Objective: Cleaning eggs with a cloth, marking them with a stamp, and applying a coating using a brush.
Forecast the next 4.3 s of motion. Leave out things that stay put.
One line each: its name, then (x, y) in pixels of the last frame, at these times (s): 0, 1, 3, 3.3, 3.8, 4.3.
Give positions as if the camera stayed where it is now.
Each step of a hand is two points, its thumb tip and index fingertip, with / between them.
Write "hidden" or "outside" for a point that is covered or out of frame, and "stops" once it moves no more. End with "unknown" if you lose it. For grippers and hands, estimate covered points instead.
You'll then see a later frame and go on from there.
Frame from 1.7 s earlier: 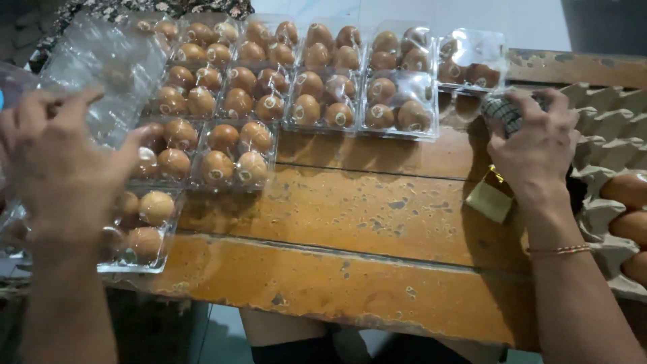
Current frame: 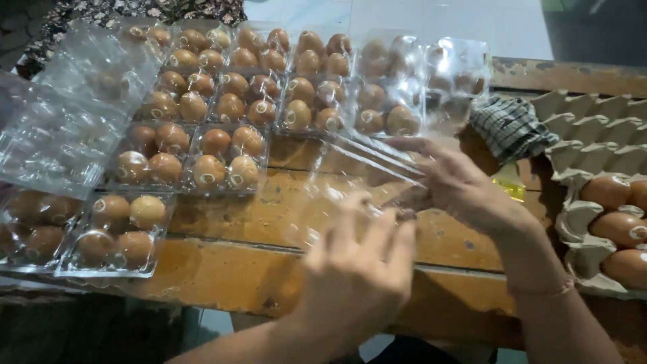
clear plastic clamshell egg box: (359, 187) (350, 195) (337, 176) stops
brown egg with sticker: (606, 191) (606, 191) (507, 199) (401, 175) stops
wooden brush with red-tipped handle: (506, 176) (506, 176) (506, 176) (506, 176) (502, 175) (504, 218)
black and white checked cloth: (511, 128) (511, 128) (511, 128) (511, 128) (511, 128) (490, 149)
left hand: (402, 231)/(407, 214) (413, 250)/(415, 243) (446, 257)/(436, 189) (409, 198)/(405, 156) (409, 199)/(407, 155) (411, 204)/(409, 147)
right hand: (431, 175)/(384, 151) (453, 113)/(458, 111) (522, 228)/(497, 181) (457, 198)/(442, 172) (501, 182)/(519, 149) (505, 219)/(507, 176)

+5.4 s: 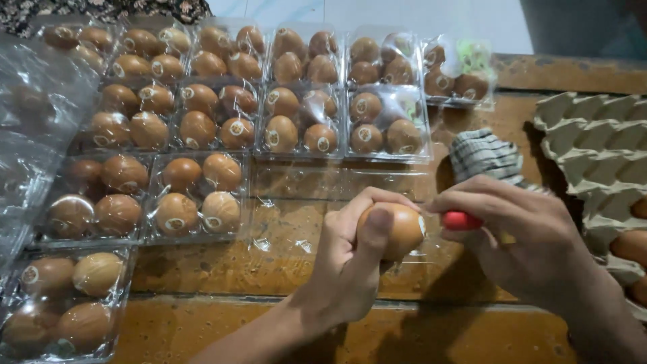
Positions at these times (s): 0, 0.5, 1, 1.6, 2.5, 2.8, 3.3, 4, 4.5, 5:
wooden brush with red-tipped handle: (490, 224) (501, 231) (499, 229) (501, 238) (505, 238) (506, 239) (504, 240) (501, 251) (509, 246) (508, 242)
left hand: (383, 210)/(415, 217) (393, 209)/(415, 219) (390, 207)/(415, 229) (399, 216)/(413, 227) (400, 216)/(410, 235) (400, 220)/(413, 231) (403, 226)/(409, 228) (400, 222)/(410, 230) (397, 219)/(416, 203) (406, 221)/(418, 214)
right hand: (448, 222)/(438, 205) (435, 242)/(414, 205) (433, 243)/(418, 211) (433, 254)/(418, 215) (432, 250)/(421, 219) (434, 251)/(420, 219) (432, 254)/(420, 219) (429, 254)/(416, 217) (437, 244)/(428, 207) (431, 242)/(424, 206)

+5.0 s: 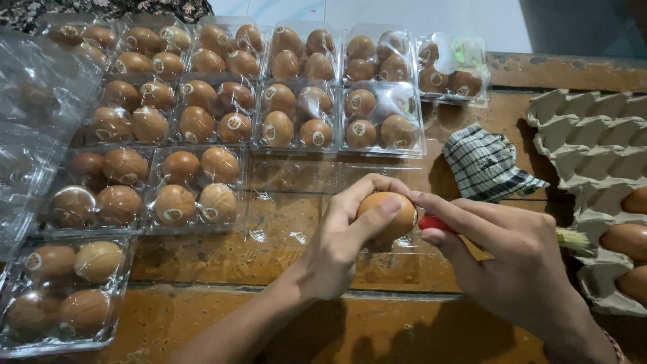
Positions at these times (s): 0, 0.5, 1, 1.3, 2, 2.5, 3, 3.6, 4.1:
wooden brush with red-tipped handle: (495, 232) (495, 236) (494, 234) (487, 236) (463, 230) (458, 227) (457, 232) stops
left hand: (396, 210)/(410, 206) (401, 213)/(411, 205) (399, 215)/(412, 203) (405, 219)/(410, 204) (402, 214)/(406, 185) (388, 203)/(401, 191) (397, 209)/(405, 198) stops
right hand: (423, 233)/(416, 198) (420, 236)/(413, 201) (422, 232)/(418, 195) (424, 239)/(419, 198) (427, 230)/(412, 201) (434, 224)/(401, 198) (430, 232)/(396, 210) (432, 231)/(397, 208) (429, 232)/(397, 216)

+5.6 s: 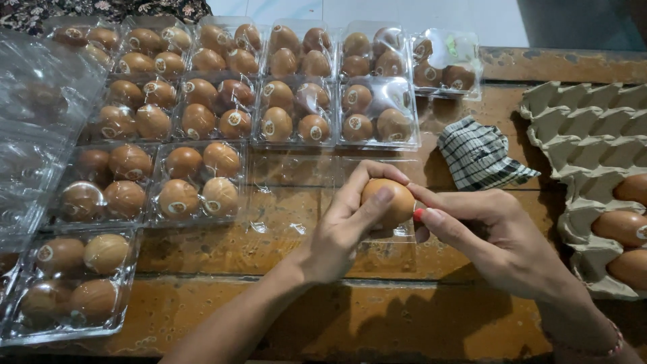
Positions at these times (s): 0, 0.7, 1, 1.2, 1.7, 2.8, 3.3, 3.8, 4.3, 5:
wooden brush with red-tipped handle: (455, 223) (456, 226) (463, 205) (464, 207) (482, 211) (463, 224) (459, 226) (465, 223) (465, 223) (460, 225)
left hand: (389, 193)/(405, 186) (392, 205)/(407, 189) (383, 194)/(403, 167) (381, 194)/(401, 174) (392, 206)/(397, 183) (401, 227)/(401, 194) (400, 227)/(400, 192) (394, 207)/(409, 189) (392, 211)/(400, 183) (395, 210)/(396, 188)
right hand: (430, 217)/(401, 188) (430, 224)/(403, 189) (444, 209)/(416, 174) (440, 208)/(419, 174) (424, 221)/(407, 188) (425, 231)/(402, 192) (426, 231)/(405, 194) (430, 223)/(405, 190) (441, 216)/(409, 198) (430, 221)/(401, 193)

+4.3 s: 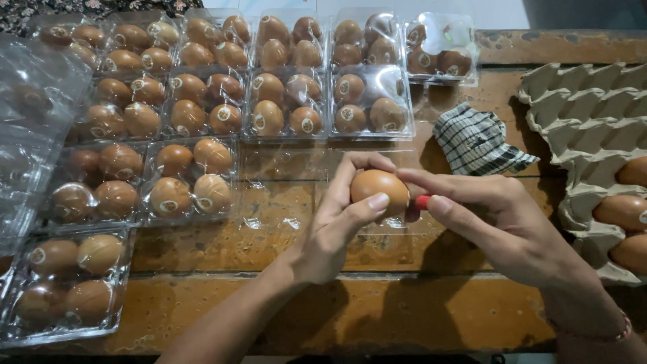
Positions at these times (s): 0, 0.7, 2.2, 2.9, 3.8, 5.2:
brown egg with sticker: (380, 193) (379, 200) (380, 199) (380, 195) (352, 168) (387, 205)
wooden brush with red-tipped handle: (460, 210) (454, 213) (452, 217) (452, 213) (470, 159) (483, 186)
left hand: (383, 200)/(393, 171) (386, 199)/(389, 176) (390, 206)/(392, 179) (385, 195)/(393, 175) (329, 147)/(360, 143) (385, 208)/(408, 180)
right hand: (435, 204)/(403, 186) (424, 209)/(394, 182) (420, 217)/(394, 188) (419, 212)/(393, 190) (445, 175)/(442, 160) (427, 212)/(402, 176)

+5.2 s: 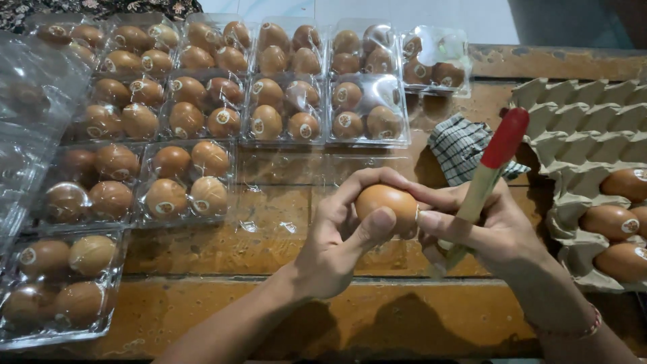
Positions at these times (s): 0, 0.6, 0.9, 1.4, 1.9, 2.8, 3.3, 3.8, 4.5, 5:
brown egg with sticker: (387, 210) (390, 212) (391, 212) (388, 215) (387, 216) (381, 215) (380, 230) (379, 227) stops
wooden brush with red-tipped handle: (477, 194) (480, 197) (479, 196) (474, 201) (469, 209) (464, 203) (447, 213) (443, 212) (436, 211) (438, 214)
left hand: (387, 214)/(406, 187) (392, 217)/(412, 193) (391, 219)/(413, 195) (387, 210)/(410, 194) (388, 210)/(410, 199) (381, 204)/(394, 200) (384, 200)/(394, 220) (382, 195)/(397, 215) (378, 186)/(385, 219) (379, 181)/(381, 224)
right hand: (424, 218)/(400, 183) (423, 222)/(398, 206) (423, 221)/(398, 207) (419, 223)/(402, 223) (415, 223)/(404, 232) (410, 215)/(410, 245) (403, 238)/(394, 244) (404, 240)/(384, 238) (399, 238)/(377, 234) (398, 236)/(379, 233)

